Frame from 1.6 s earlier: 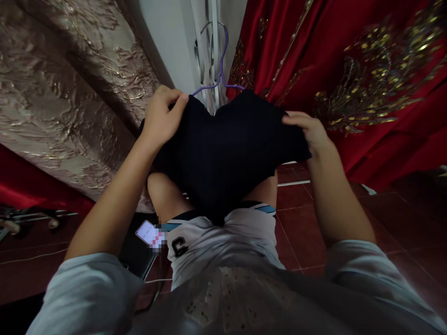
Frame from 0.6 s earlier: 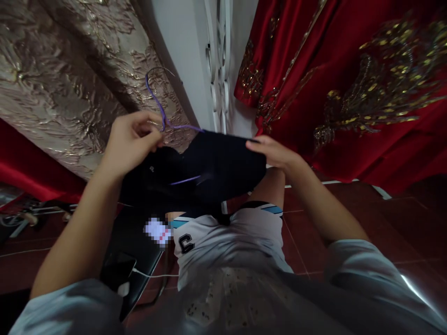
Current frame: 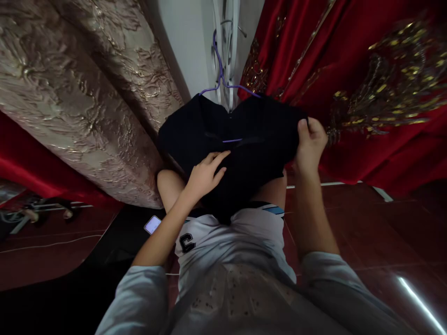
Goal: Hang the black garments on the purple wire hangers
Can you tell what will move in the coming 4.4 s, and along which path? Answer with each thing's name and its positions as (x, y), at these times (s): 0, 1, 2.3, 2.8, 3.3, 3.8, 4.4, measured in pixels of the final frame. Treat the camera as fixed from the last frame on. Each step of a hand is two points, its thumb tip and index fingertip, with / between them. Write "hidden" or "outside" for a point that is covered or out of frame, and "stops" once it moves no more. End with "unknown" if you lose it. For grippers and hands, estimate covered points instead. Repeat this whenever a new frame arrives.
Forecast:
black garment: (234, 149) (231, 146) (223, 144) (225, 151) (220, 153) (235, 149) (224, 172)
left hand: (223, 168)/(229, 150) (229, 172)/(218, 161) (212, 117)/(213, 116) (228, 124)/(224, 125) (199, 106)/(196, 107) (194, 141)/(195, 150) (218, 190)/(215, 189)
right hand: (308, 122)/(303, 123) (228, 169)/(230, 175) (224, 142)/(228, 151) (229, 121)/(228, 134) (219, 137)/(223, 146) (231, 160)/(231, 164) (221, 138)/(214, 132)

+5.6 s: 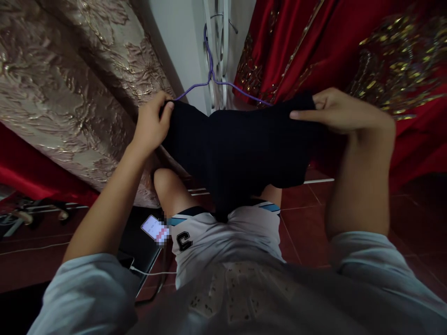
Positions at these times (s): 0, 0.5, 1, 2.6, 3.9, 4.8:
black garment: (234, 154) (227, 148) (230, 146) (216, 139) (223, 147) (220, 143)
purple wire hanger: (212, 82) (211, 81) (214, 77) (241, 63) (231, 82) (231, 82)
left hand: (175, 104)/(173, 106) (187, 103)/(178, 97) (188, 105)/(179, 110) (169, 137)/(179, 136) (179, 162)/(178, 157) (228, 170)/(225, 173)

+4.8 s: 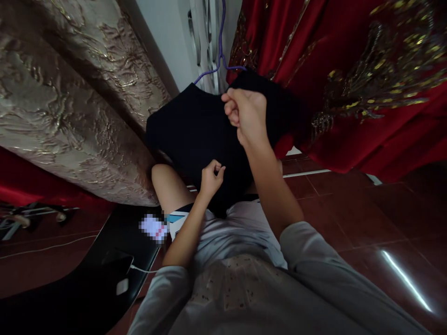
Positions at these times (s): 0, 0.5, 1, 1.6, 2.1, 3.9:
black garment: (213, 138) (220, 147) (235, 125) (228, 188) (216, 169) (227, 139)
left hand: (224, 166)/(221, 169) (222, 99)/(216, 98) (184, 135)/(186, 138) (225, 162)/(230, 158) (200, 179)/(198, 183) (183, 98)/(178, 95)
right hand: (226, 87)/(221, 109) (225, 103)/(224, 118) (220, 147)/(219, 155) (222, 170)/(220, 173) (225, 121)/(226, 127) (293, 81)/(271, 111)

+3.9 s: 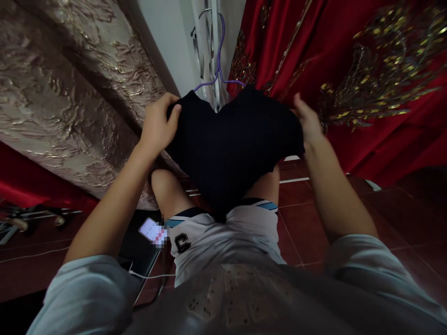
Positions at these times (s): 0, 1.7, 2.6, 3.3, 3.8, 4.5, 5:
black garment: (227, 144) (172, 190) (224, 148) (222, 141) (216, 136) (217, 150) (224, 134)
purple wire hanger: (219, 78) (145, 162) (204, 81) stops
left hand: (187, 107)/(182, 104) (154, 146)/(159, 132) (208, 165)/(211, 160) (213, 174)/(202, 168) (219, 173)/(218, 174) (216, 121)/(214, 119) unknown
right hand: (288, 93)/(269, 119) (220, 163)/(216, 144) (304, 109)/(303, 113) (224, 172)/(224, 182) (220, 145)/(217, 154) (220, 121)/(218, 134) (204, 162)/(202, 170)

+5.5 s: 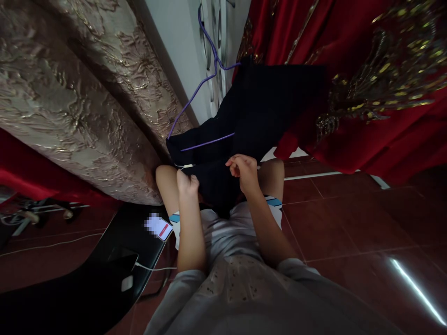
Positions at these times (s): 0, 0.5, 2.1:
black garment: (244, 126) (242, 159) (210, 156)
right hand: (232, 159)/(227, 166) (229, 165)/(225, 167) (240, 121)/(255, 130)

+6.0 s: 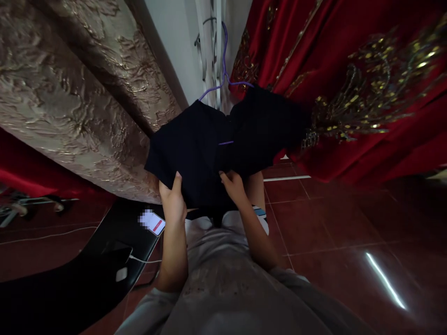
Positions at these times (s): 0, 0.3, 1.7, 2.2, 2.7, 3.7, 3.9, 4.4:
black garment: (222, 147) (222, 147) (231, 139) (237, 137) (229, 188) (218, 165) (220, 173) (237, 152)
left hand: (176, 171)/(174, 165) (174, 179)/(163, 171) (202, 111)/(197, 113) (187, 155)/(187, 160) (224, 162)/(225, 160) (174, 128)/(173, 126) (186, 116)/(188, 112) (179, 98)/(175, 101)
right hand: (220, 172)/(224, 181) (220, 180)/(224, 191) (228, 141)/(229, 153) (230, 162)/(228, 168) unknown

